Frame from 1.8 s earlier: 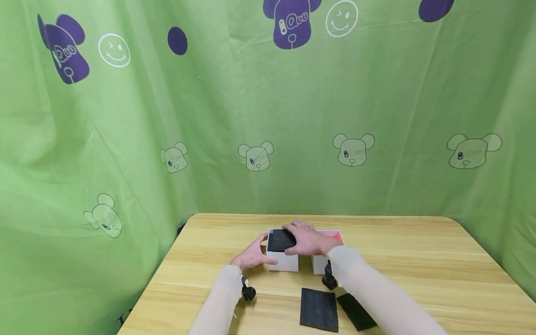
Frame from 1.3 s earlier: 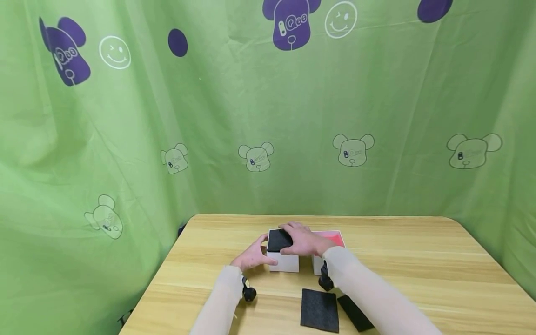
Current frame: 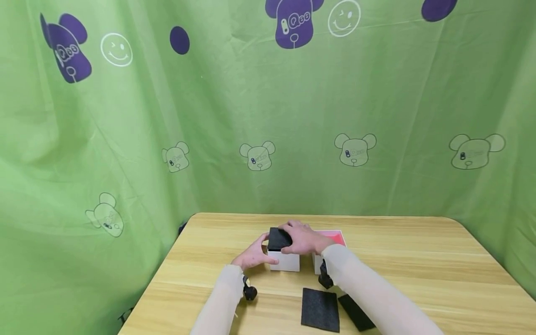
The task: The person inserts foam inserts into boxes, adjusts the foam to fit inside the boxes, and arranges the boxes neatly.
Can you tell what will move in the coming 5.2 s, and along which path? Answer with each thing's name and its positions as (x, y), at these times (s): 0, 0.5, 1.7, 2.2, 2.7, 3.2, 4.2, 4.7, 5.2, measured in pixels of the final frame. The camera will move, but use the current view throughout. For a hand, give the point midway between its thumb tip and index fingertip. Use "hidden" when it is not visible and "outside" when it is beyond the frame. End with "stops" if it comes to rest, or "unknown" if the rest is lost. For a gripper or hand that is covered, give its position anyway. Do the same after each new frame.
right hand: (292, 238) (293, 238) (292, 238) (289, 238) (288, 240) (288, 242) (301, 243) (313, 238) (356, 252)

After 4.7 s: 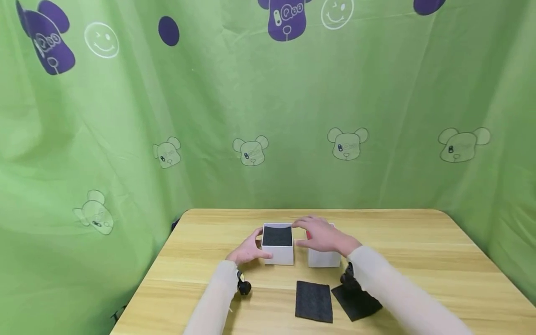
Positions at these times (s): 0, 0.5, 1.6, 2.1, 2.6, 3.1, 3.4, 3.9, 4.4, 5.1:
black foam insert: (356, 301) (356, 301) (356, 297) (354, 295) (354, 294) (352, 284) (349, 276) (335, 254) (315, 236) (296, 228)
right hand: (306, 233) (349, 245) (365, 295) (363, 294) (364, 292) (364, 281) (360, 273) (345, 251) (327, 234) (308, 226)

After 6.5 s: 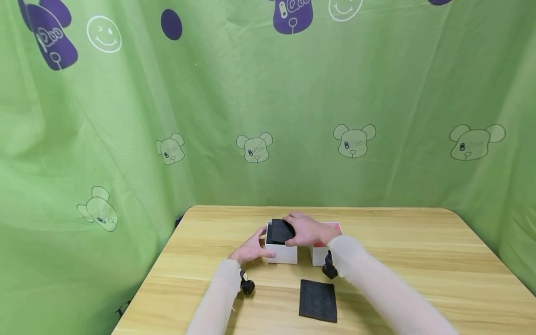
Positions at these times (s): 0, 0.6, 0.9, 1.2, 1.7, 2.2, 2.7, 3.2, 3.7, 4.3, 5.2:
right hand: (296, 229) (292, 231) (291, 231) (289, 231) (290, 233) (286, 232) (285, 234) (283, 234) (283, 235) (285, 236) (288, 238)

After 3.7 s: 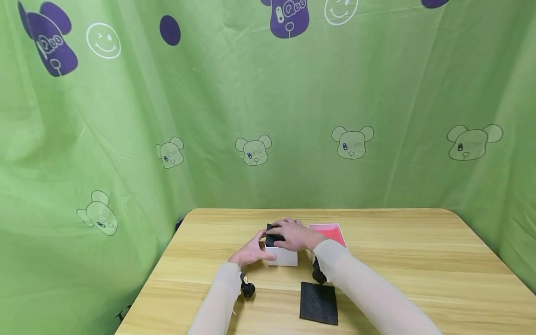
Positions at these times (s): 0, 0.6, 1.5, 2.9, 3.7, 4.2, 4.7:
right hand: (283, 237) (284, 238) (287, 240) (306, 237) (325, 275) (328, 298) (326, 303)

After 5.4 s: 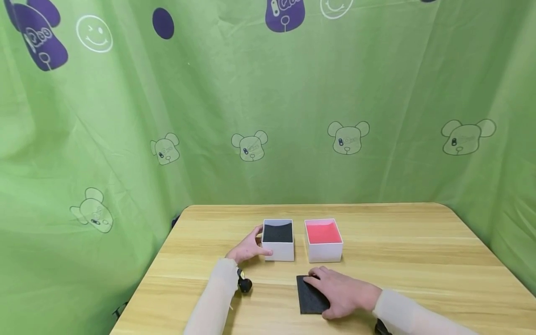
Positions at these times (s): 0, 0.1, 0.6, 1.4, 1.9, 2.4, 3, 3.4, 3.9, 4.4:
black foam insert: (314, 295) (313, 295) (308, 282) (300, 251) (292, 235) (286, 229) (281, 230) (277, 230) stops
right hand: (324, 293) (323, 292) (318, 280) (310, 252) (302, 235) (297, 229) (291, 231) (289, 231) (287, 231) (285, 229)

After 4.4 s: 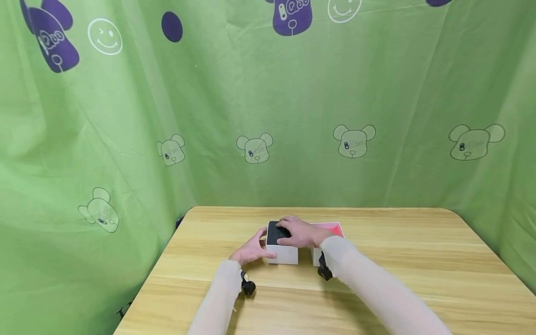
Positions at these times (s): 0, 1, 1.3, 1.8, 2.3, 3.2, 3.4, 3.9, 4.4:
right hand: (289, 232) (288, 233) (292, 233) (294, 233) (299, 234) (303, 233) (302, 234) (298, 234) (291, 234)

